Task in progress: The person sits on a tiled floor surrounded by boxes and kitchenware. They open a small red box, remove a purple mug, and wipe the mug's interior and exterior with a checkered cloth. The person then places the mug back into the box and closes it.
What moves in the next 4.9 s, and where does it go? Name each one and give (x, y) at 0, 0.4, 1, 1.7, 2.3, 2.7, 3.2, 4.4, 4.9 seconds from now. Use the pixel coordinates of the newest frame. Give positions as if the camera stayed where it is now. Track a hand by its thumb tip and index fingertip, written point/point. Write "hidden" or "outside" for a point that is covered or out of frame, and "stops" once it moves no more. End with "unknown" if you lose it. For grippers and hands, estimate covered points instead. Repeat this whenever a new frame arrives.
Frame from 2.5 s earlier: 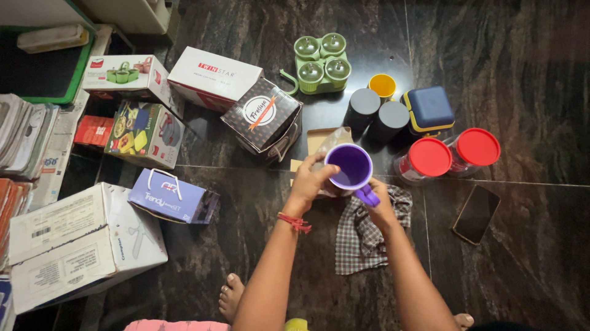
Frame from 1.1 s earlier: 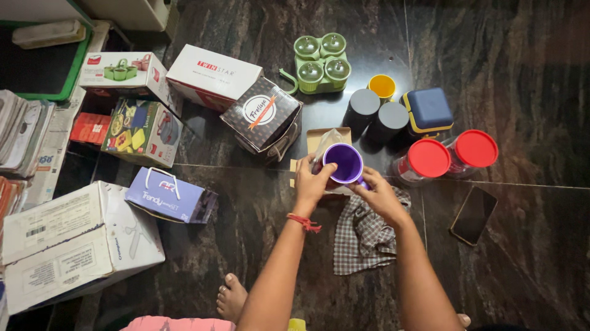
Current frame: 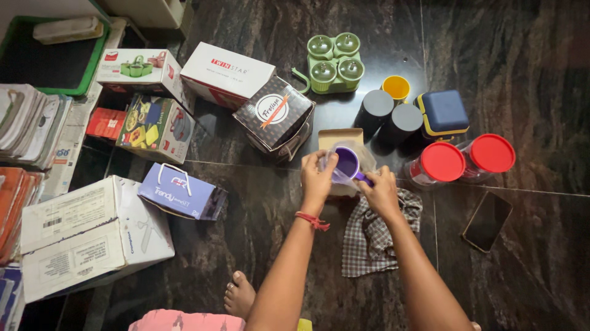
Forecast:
purple mug: (345, 165) (345, 162) (343, 166) (345, 155) (346, 163) (343, 158) (343, 171) (338, 172) (345, 179)
clear plastic bag: (350, 156) (350, 167) (349, 166) (355, 159) (355, 164) (350, 161) (350, 172) (344, 174) (345, 177)
left hand: (333, 155)/(326, 154) (336, 165)/(321, 160) (329, 169)/(316, 164) (330, 156)/(321, 150) (333, 163)/(324, 159) (328, 160)/(319, 157) (325, 172)/(321, 169) (316, 161)/(311, 161) (336, 170)/(332, 156)
right hand: (358, 183)/(364, 176) (355, 182)/(361, 175) (370, 181)/(367, 168) (383, 165)/(381, 159) (378, 167)/(375, 162) (378, 164)/(377, 158) (375, 171)/(373, 165) (376, 181)/(370, 171) (348, 198)/(365, 163)

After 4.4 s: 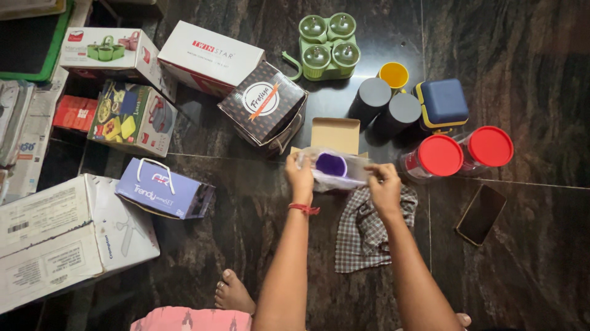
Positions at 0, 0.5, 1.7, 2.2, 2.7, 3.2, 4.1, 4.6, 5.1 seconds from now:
purple mug: (332, 168) (339, 175) (337, 177) (332, 174) (329, 178) (329, 180) (328, 174) (326, 176) (338, 175)
left hand: (309, 156)/(303, 155) (330, 165)/(325, 150) (327, 184)/(327, 178) (331, 188)/(325, 183) (332, 199)/(320, 195) (328, 199)/(320, 185) (327, 194)/(324, 183) (330, 202)/(323, 183) (299, 186)/(276, 185)
right hand: (372, 178)/(366, 168) (343, 195)/(361, 159) (363, 177)/(364, 169) (339, 196)/(336, 178) (335, 199)/(332, 181) (339, 196)/(336, 183) (330, 199)/(328, 182) (340, 189)/(338, 174) (362, 189)/(370, 177)

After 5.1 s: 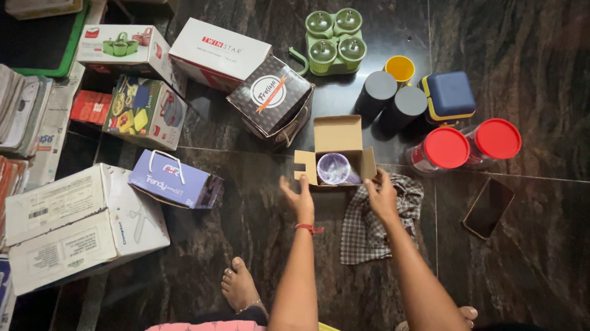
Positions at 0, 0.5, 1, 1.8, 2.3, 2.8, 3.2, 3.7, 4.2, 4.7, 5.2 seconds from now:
small red gift box: (338, 162) (339, 162) (339, 161) (340, 163) (344, 164) (351, 164) stops
left hand: (305, 176)/(282, 175) (323, 181)/(319, 182) (324, 180)/(318, 163) (331, 185)/(322, 167) (333, 180)/(326, 167) (341, 184)/(332, 166) (342, 185)/(332, 167) (342, 185)/(332, 166) (341, 183)/(329, 166) (342, 184)/(328, 164) (343, 185)/(324, 159)
right hand: (367, 179)/(375, 168) (367, 179)/(371, 170) (362, 180)/(363, 167) (362, 180)/(362, 168) (362, 180)/(363, 169) (369, 173)/(382, 151) (371, 174)/(379, 145) (364, 163)/(377, 144) (390, 158)/(380, 154) (360, 181)/(364, 165) (362, 185)/(363, 171)

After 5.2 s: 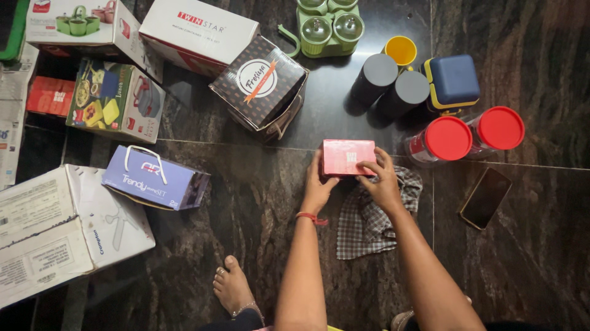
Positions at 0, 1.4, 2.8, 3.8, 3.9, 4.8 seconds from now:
small red gift box: (348, 158) (348, 159) (343, 170) (352, 161) (352, 161) (352, 150)
checkered cloth: (373, 216) (373, 216) (361, 160) (375, 171) stops
left hand: (337, 179)/(318, 151) (330, 169)/(320, 156) (339, 177)/(325, 149) (350, 189)/(329, 151) (349, 185)/(329, 150) (352, 176)/(336, 148)
right hand: (358, 179)/(360, 164) (361, 175)/(371, 157) (339, 183)/(334, 160) (377, 150)/(381, 140) (383, 150)/(387, 142) (375, 158)/(387, 141)

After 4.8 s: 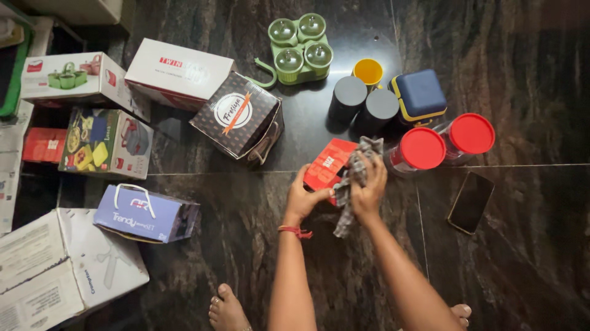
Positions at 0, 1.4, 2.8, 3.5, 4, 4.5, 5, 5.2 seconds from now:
small red gift box: (330, 166) (325, 154) (324, 182) (328, 179) (329, 184) (333, 187) (350, 183) (362, 178)
checkered cloth: (354, 182) (340, 205) (364, 208) (345, 212) (371, 186) (356, 204) (388, 223) (388, 223)
left hand: (332, 191)/(316, 165) (321, 181)/(293, 155) (348, 196)/(292, 171) (353, 191)/(296, 166) (342, 211)/(325, 160) (346, 218)/(331, 164) (369, 205)/(342, 159) (381, 200)/(355, 159)
right hand: (352, 172)/(361, 154) (357, 171)/(347, 171) (359, 190)/(361, 179) (347, 192)/(344, 185) (367, 172)/(370, 158) (348, 190)/(345, 176) (370, 210)/(374, 187) (408, 193)/(420, 182)

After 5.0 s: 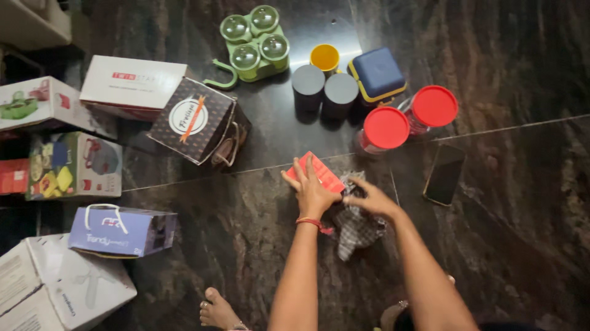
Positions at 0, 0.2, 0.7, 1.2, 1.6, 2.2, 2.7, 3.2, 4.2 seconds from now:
small red gift box: (316, 177) (328, 171) (334, 168) (331, 170) (331, 177) (293, 175) (278, 177) stops
black smartphone: (444, 175) (444, 175) (452, 166) (465, 182) (480, 215) stops
black patterned Frestiya box: (198, 122) (198, 122) (198, 122) (198, 122) (198, 122) (198, 122) (204, 125) (177, 127) (217, 136)
left hand: (341, 196)/(308, 154) (352, 190)/(320, 151) (355, 189)/(329, 153) (359, 191)/(321, 153) (332, 184)/(301, 165) (285, 176)/(261, 174) (244, 158)/(245, 156) (215, 148)/(225, 147) (204, 156)/(217, 159)
right hand: (348, 200)/(350, 177) (385, 177)/(397, 164) (417, 181)/(423, 159) (437, 196)/(446, 177) (390, 161)/(396, 160) (300, 203)/(317, 160) (273, 187)/(272, 156) (237, 170)/(238, 145) (275, 117)/(272, 124)

